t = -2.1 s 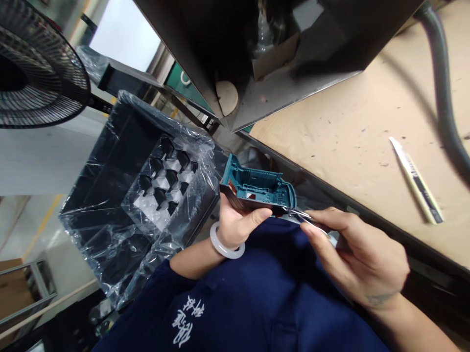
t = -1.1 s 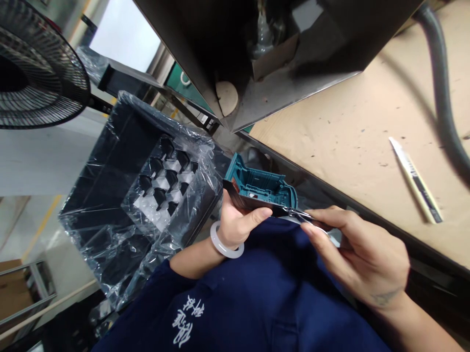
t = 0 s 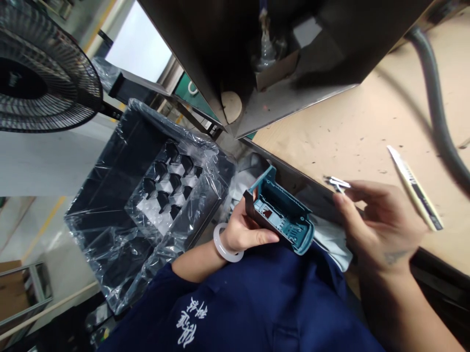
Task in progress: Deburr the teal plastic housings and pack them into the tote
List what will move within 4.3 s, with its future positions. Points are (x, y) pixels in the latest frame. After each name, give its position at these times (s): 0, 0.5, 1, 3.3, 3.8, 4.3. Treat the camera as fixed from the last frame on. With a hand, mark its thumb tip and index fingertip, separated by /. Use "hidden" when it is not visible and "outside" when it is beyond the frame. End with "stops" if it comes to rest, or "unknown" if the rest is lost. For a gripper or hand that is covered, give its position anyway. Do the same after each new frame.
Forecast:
teal and black plastic housing: (279, 212) (270, 206) (271, 218) hidden hidden (264, 218)
metal nail clipper: (337, 184) (371, 132) stops
cream utility knife: (416, 189) (408, 180) (310, 224) (302, 233) (309, 229) (323, 224)
left hand: (282, 243)/(272, 210) (285, 230)/(267, 200) (287, 234)/(257, 202) unknown
right hand: (335, 193)/(340, 181) (395, 182)/(407, 194) (304, 231)/(300, 216) (305, 237)/(300, 235) (302, 232)/(305, 232) (292, 222)/(304, 243)

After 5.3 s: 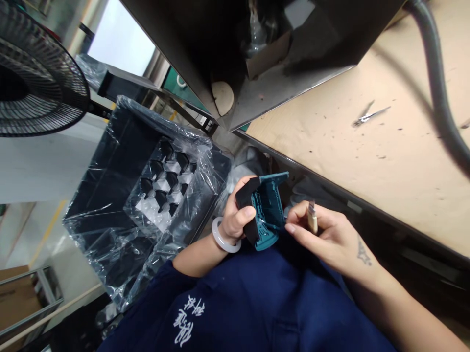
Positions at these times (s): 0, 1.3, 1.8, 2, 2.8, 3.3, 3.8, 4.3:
teal and black plastic housing: (262, 209) (275, 204) (273, 203) (273, 198) (270, 192) (268, 190) (270, 197) (269, 198)
cream utility knife: (311, 218) (312, 203) (307, 213) (288, 232) (299, 219) (315, 197) (308, 199) (299, 220)
left hand: (251, 208)/(260, 184) (273, 228)/(266, 182) (273, 226)/(266, 182) (275, 218)/(266, 178) (280, 214)/(263, 177) (282, 209)/(261, 178) (276, 201)/(261, 180) (261, 195)/(259, 180)
right hand: (283, 222)/(294, 234) (305, 206)/(306, 197) (299, 217)/(297, 214) (287, 236)/(277, 238) (291, 219)/(289, 214) (298, 204)/(299, 195) (294, 207)/(293, 200) (282, 223)/(284, 220)

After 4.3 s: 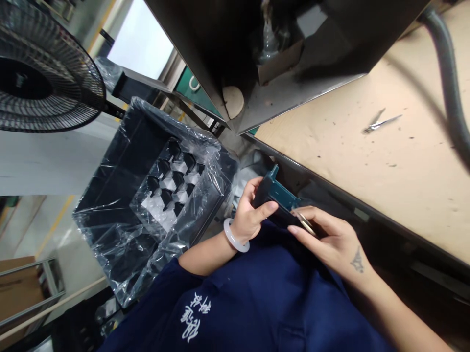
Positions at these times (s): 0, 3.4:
left hand: (269, 197)/(267, 182) (286, 242)/(272, 177)
right hand: (290, 226)/(291, 224) (285, 223)/(303, 245)

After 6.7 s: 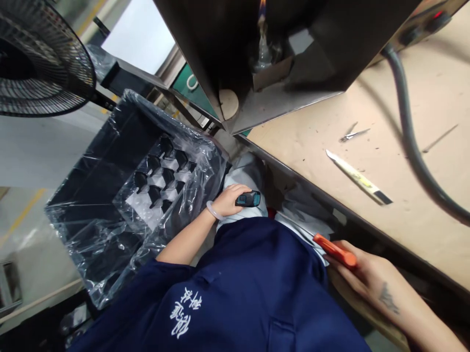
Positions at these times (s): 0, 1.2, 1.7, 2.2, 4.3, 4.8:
teal and black plastic housing: (248, 199) (247, 193) (253, 195) (261, 195) hidden hidden
left hand: (242, 210)/(252, 197) (246, 183)/(246, 185) (244, 184)/(256, 180) (256, 187)/(260, 181) (247, 194)/(244, 174) (248, 194)/(244, 174)

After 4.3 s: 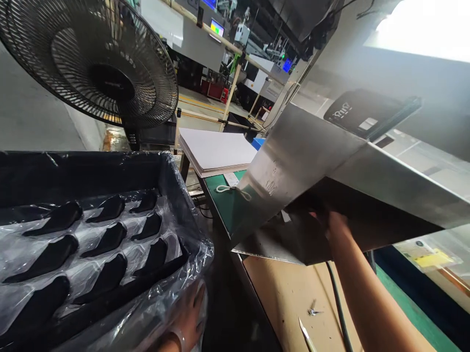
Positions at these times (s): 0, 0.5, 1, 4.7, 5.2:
left hand: (196, 327)/(204, 287) (198, 327)/(204, 287) (201, 327)/(206, 294) outside outside

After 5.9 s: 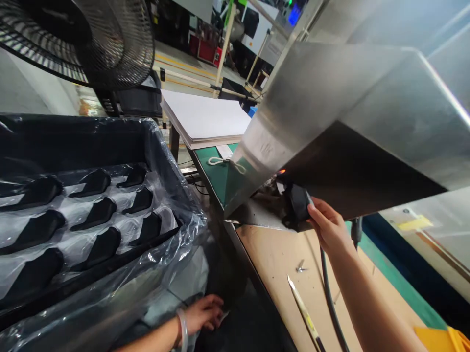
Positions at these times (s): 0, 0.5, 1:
teal and black plastic housing: (297, 206) (239, 308) (236, 325)
left hand: (226, 309)/(223, 304) (234, 317)/(242, 283) (239, 318)/(237, 300)
right hand: (306, 204)/(302, 201) (245, 315)/(222, 334) outside

